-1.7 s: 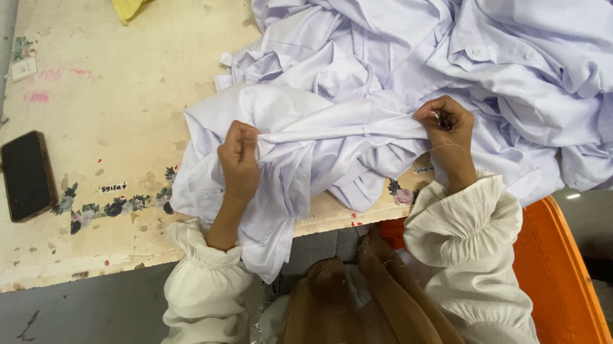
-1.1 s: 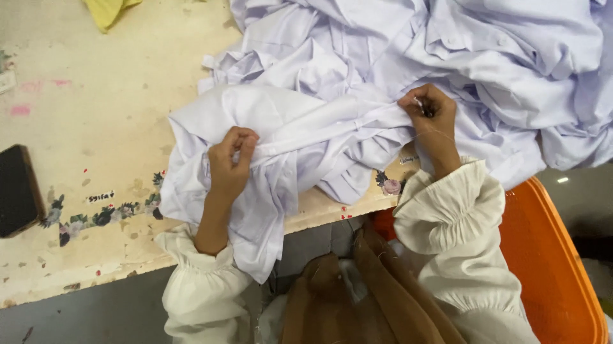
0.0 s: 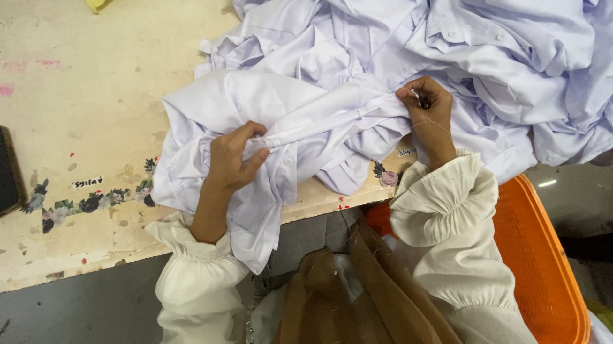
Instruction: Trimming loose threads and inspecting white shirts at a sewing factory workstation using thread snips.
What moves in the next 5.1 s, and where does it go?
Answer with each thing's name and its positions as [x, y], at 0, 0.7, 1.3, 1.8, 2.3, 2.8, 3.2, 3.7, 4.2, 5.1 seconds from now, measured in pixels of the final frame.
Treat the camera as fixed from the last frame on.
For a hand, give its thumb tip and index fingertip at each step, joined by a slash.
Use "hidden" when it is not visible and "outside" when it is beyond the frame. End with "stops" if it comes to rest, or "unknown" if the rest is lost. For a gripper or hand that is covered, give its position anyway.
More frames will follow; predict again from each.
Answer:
white shirt: [268, 143] [268, 142] [268, 142] [270, 141] [270, 141] [265, 141] [264, 131] [239, 96] [247, 137] [241, 137]
black thread snips: [420, 98] [421, 98] [420, 98] [421, 98] [421, 99] [417, 121] [477, 112] [479, 125] [409, 190] [396, 230]
left hand: [267, 148]/[264, 135] [262, 154]/[265, 136] [263, 153]/[265, 136] [263, 152]/[265, 135] [261, 151]/[265, 135] [179, 131]/[178, 150] [121, 127]/[152, 118] [93, 100]/[101, 71] [198, 222]/[138, 223] [344, 224]/[305, 204]
right hand: [395, 89]/[401, 92] [395, 88]/[400, 91] [394, 87]/[399, 90] [394, 87]/[400, 90] [395, 88]/[401, 92] [397, 124]/[397, 109] [462, 112]/[447, 88] [478, 110]/[498, 95] [385, 179]/[381, 173] [366, 220]/[362, 216]

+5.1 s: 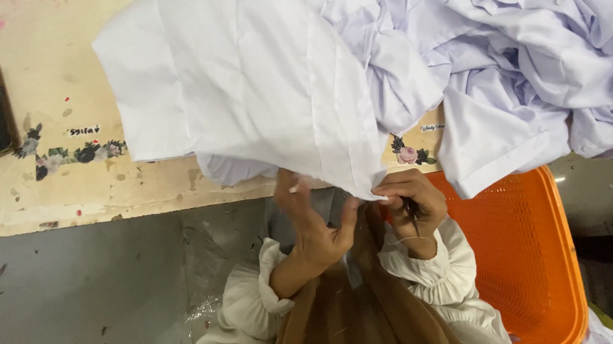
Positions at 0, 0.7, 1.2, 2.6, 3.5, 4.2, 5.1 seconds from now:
white shirt: [249, 91] [239, 95] [235, 102] [231, 101] [236, 112] stops
black thread snips: [412, 208] [418, 203] [403, 224] [393, 191] [470, 237] [380, 227] [391, 250]
left hand: [355, 197]/[315, 171] [365, 199]/[364, 202] [364, 200]/[365, 197] [356, 190]/[359, 191] [343, 183]/[346, 190] [343, 185]/[350, 187] [324, 181]/[328, 187]
right hand: [381, 195]/[376, 190] [390, 192]/[385, 192] [372, 194]/[375, 192] [382, 194]/[387, 193] [428, 225]/[425, 221] [358, 201]/[360, 190] [360, 262]/[364, 224]

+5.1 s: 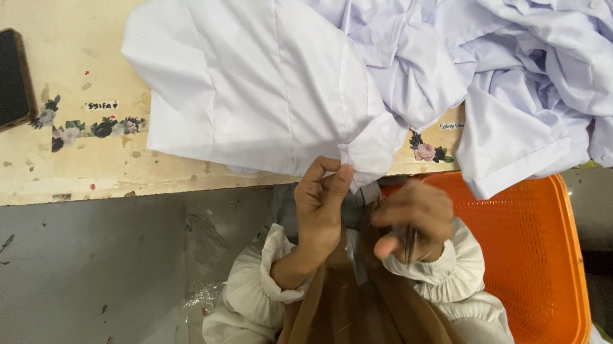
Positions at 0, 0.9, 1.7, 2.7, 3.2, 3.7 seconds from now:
white shirt: [259, 91] [259, 89] [264, 85] [267, 90] [270, 97] [278, 109]
black thread snips: [410, 241] [386, 205] [411, 186] [397, 183] [409, 188] [459, 204]
left hand: [345, 168]/[347, 175] [360, 178]/[352, 175] [361, 182]/[352, 177] [358, 179]/[355, 175] [381, 208]/[406, 212] [347, 221]/[356, 228]
right hand: [378, 251]/[383, 214] [375, 194]/[378, 178] [401, 179]/[402, 184] [382, 195]/[394, 186] [393, 189]/[397, 150] [418, 189]/[429, 190]

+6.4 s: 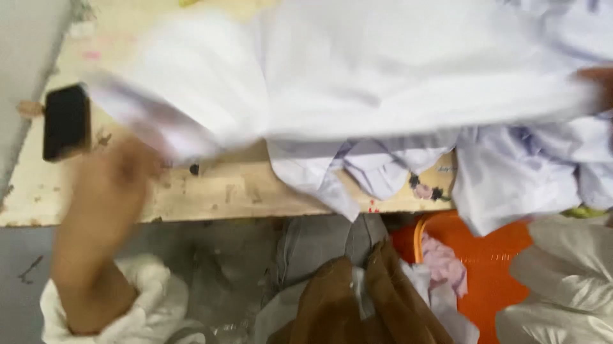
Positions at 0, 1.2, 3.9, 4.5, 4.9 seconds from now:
white shirt: [335, 81] [350, 133] [334, 143] [326, 161] [324, 205]
black thread snips: hidden [503, 150] [532, 187] [489, 217] [541, 301]
left hand: [143, 161]/[159, 122] [292, 83]/[318, 72] [199, 189]/[208, 195] [213, 216]/[228, 220] [230, 267]/[235, 250]
right hand: [573, 103]/[549, 107] [502, 150]/[493, 122] [508, 195]/[491, 166] [456, 208]/[450, 199] [508, 307]/[492, 299]

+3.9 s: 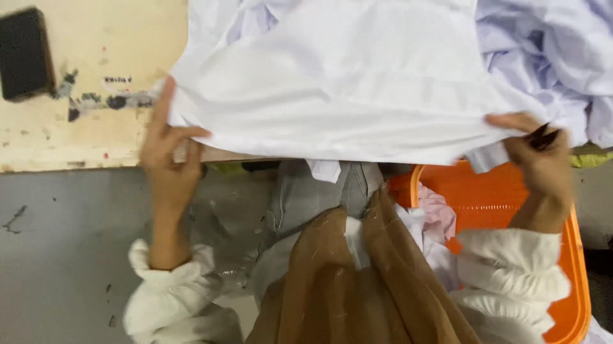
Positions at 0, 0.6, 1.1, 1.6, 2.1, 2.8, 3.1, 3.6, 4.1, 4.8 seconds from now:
white shirt: [340, 86] [330, 106] [327, 154] [342, 144] [302, 174] [291, 139] [336, 29] [333, 90] [327, 89] [342, 102]
black thread snips: [541, 139] [496, 167] [542, 245] hidden hidden hidden hidden [594, 72] [451, 140] [564, 135]
left hand: [195, 130]/[206, 136] [211, 163]/[227, 167] [231, 216]/[235, 200] [225, 131]/[188, 111] [162, 171]/[124, 147] [98, 88]/[96, 119] outside/[79, 8] [170, 83]/[164, 94] [154, 91]/[141, 76] [318, 167]/[318, 162]
right hand: [515, 148]/[500, 118] [463, 159]/[457, 149] [508, 252]/[493, 245] [562, 225]/[555, 208] [535, 159]/[523, 147] [542, 110]/[540, 108] unknown

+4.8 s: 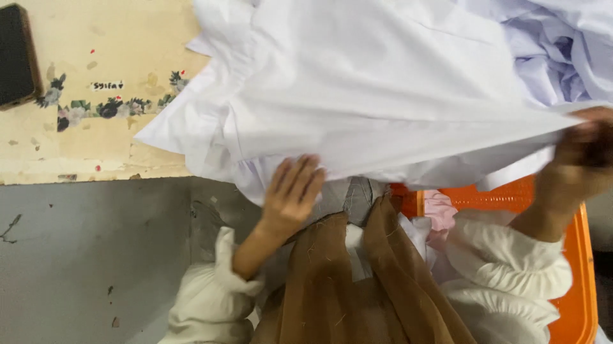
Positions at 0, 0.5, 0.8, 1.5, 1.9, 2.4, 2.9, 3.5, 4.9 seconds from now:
white shirt: [345, 100] [343, 111] [355, 109] [365, 107] [359, 106] [361, 87] [376, 91] [531, 203] hidden
black thread snips: [596, 145] [492, 124] [445, 114] [453, 177] [503, 219] [425, 171] [499, 211] hidden outside
white shirt: [382, 21] [382, 21] [382, 21] [382, 21] [382, 21] [382, 21] [382, 21] [382, 21] [397, 56]
left hand: [317, 170]/[318, 166] [167, 21]/[175, 15] [339, 139]/[337, 97] [348, 158]/[341, 110] [336, 143]/[321, 99] [403, 269]/[404, 257] [283, 133]/[275, 129] [347, 125]/[335, 83] [307, 62]/outside

